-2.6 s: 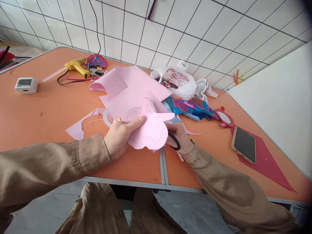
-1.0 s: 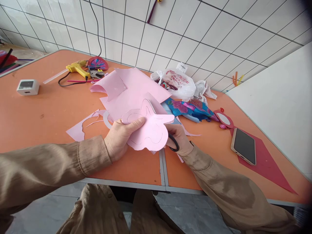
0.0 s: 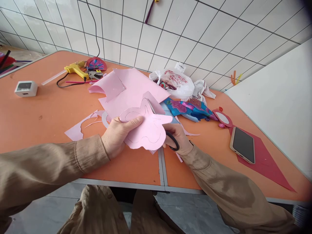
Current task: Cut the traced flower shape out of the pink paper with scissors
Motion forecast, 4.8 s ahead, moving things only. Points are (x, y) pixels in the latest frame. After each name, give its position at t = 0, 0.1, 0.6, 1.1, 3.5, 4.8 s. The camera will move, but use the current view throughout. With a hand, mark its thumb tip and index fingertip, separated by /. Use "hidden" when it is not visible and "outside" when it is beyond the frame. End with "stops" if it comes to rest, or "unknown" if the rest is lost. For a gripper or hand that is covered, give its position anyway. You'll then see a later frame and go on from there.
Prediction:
pink paper with traced flower: (144, 127) (144, 127) (145, 130) (147, 132) (147, 135) (147, 135)
black-handled scissors: (167, 133) (167, 132) (168, 133) (168, 134) (160, 122) (160, 122)
left hand: (147, 115)/(146, 118) (147, 115)/(146, 118) (151, 117)/(148, 120) (153, 119)/(148, 121) (152, 123)/(149, 126) (152, 122)/(148, 125)

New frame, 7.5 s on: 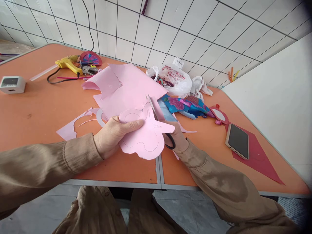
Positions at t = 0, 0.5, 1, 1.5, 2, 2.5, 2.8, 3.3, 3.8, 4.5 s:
pink paper with traced flower: (142, 133) (141, 131) (141, 131) (140, 130) (139, 129) (131, 128) (128, 129) (126, 128) (131, 131) (131, 131)
black-handled scissors: (157, 120) (158, 120) (158, 120) (159, 120) (159, 121) (162, 125) stops
left hand: (152, 119)/(147, 123) (151, 121)/(145, 122) (151, 120)/(146, 122) (151, 124)/(145, 121) (154, 118)/(144, 122) (144, 120)/(140, 118) (143, 123)/(139, 121) (138, 122)/(136, 121) (144, 122)/(140, 122) (146, 122)/(140, 122)
right hand: (150, 134)/(157, 137) (150, 137)/(159, 137) (151, 138)/(157, 136) (156, 135)/(157, 136) (153, 132)/(157, 137) (159, 137)/(154, 135) stops

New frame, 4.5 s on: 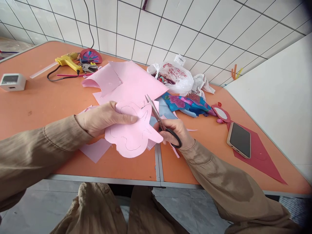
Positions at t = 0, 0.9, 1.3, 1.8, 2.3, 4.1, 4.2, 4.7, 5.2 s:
pink paper with traced flower: (130, 129) (117, 127) (110, 120) (109, 112) (120, 119) (134, 110) (134, 110) (136, 112) (136, 112)
black-handled scissors: (161, 125) (153, 133) (157, 137) (161, 124) (156, 133) stops
left hand: (145, 120)/(139, 120) (132, 124)/(132, 123) (123, 118)/(119, 118) (121, 109)/(121, 107) (134, 117)/(131, 117) (139, 104)/(128, 111) (139, 104)/(128, 111) (140, 106)/(130, 115) (140, 106)/(131, 115)
right hand: (157, 135)/(155, 135) (154, 142)/(154, 140) (159, 156)/(152, 139) (158, 131)/(165, 122) (157, 125)/(157, 124) unknown

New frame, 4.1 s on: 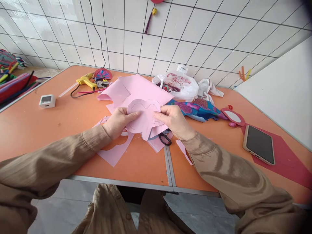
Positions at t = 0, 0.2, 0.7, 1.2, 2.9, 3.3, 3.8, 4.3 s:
pink paper with traced flower: (143, 118) (143, 118) (145, 120) (145, 120) (135, 110) (132, 108) (134, 108) (128, 101)
black-handled scissors: (164, 137) (164, 137) (164, 137) (164, 137) (163, 132) (159, 130) (160, 129) (168, 113)
left hand: (148, 113)/(138, 120) (148, 113)/(138, 119) (148, 115)/(140, 123) (149, 114)/(141, 122) (139, 109)/(136, 111) (137, 107)/(134, 111) (139, 108)/(135, 109) (130, 101)/(126, 98)

